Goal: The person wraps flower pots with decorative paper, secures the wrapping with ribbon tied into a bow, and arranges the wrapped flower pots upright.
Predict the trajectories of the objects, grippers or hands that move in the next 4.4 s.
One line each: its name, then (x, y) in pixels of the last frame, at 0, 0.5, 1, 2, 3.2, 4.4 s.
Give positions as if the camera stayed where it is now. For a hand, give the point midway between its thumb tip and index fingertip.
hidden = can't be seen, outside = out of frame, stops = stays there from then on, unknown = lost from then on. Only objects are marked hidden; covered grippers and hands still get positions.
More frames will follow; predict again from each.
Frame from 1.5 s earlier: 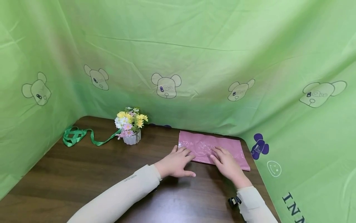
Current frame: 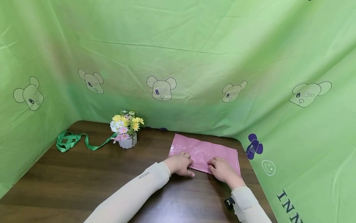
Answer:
pink wrapping paper: (204, 155) (201, 158) (199, 162) (197, 169) (192, 179) (185, 183)
left hand: (196, 173) (192, 174) (186, 174) (184, 175) (181, 178) (173, 178)
right hand: (212, 166) (209, 170) (204, 176) (197, 185) (202, 172) (195, 176)

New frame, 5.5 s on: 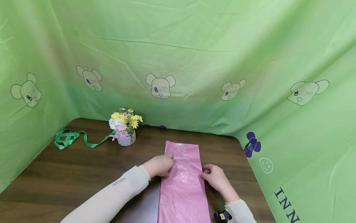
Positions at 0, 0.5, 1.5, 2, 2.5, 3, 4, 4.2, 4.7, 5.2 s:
pink wrapping paper: (183, 181) (183, 182) (182, 182) (181, 183) (180, 183) (178, 185) (172, 181) (169, 180) (172, 178) (174, 178)
left hand: (172, 174) (171, 175) (173, 174) (175, 163) (182, 152) (188, 156) (168, 147) (161, 145) (147, 149) (143, 156)
right hand: (205, 174) (204, 177) (196, 166) (193, 162) (192, 161) (189, 162) (191, 181) (194, 181) (201, 181) (205, 181)

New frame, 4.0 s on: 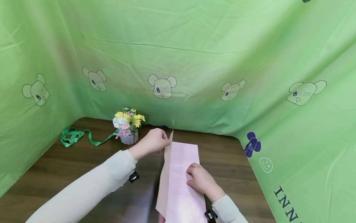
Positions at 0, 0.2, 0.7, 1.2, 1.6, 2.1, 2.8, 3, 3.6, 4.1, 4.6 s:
left hand: (170, 145) (163, 143) (149, 147) (146, 154) (142, 161) (140, 165) (155, 168) (154, 170) (152, 172) (149, 172) (148, 172)
right hand: (191, 179) (194, 179) (202, 179) stops

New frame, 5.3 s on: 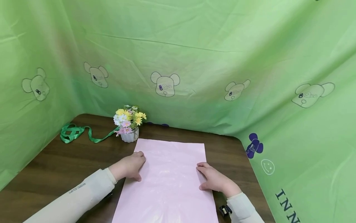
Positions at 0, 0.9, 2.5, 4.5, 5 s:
small white pot of flowers: (130, 125) (130, 125) (130, 125) (151, 131) (165, 142)
left hand: (145, 172) (145, 172) (132, 129) (154, 136) unknown

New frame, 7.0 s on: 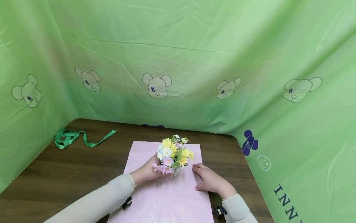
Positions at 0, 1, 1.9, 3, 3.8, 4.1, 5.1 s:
small white pot of flowers: (173, 158) (180, 155) (184, 153) (189, 153) (190, 154) (193, 155) (194, 164)
left hand: (174, 163) (173, 165) (175, 159) (182, 158) (183, 158) (176, 154) (130, 158)
right hand: (197, 179) (197, 180) (191, 186) (186, 157) (185, 159) (187, 159) (189, 166)

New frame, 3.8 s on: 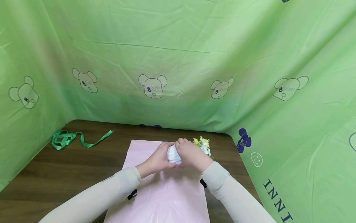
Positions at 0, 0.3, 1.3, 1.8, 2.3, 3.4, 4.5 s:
small white pot of flowers: (186, 152) (189, 153) (190, 162) (191, 164) (191, 164) (189, 165) (190, 170)
left hand: (179, 155) (173, 152) (128, 157) (125, 156) (125, 157) (127, 162) (127, 163)
right hand: (181, 157) (183, 156) (185, 164) (185, 165) (185, 166) (184, 167) (185, 173)

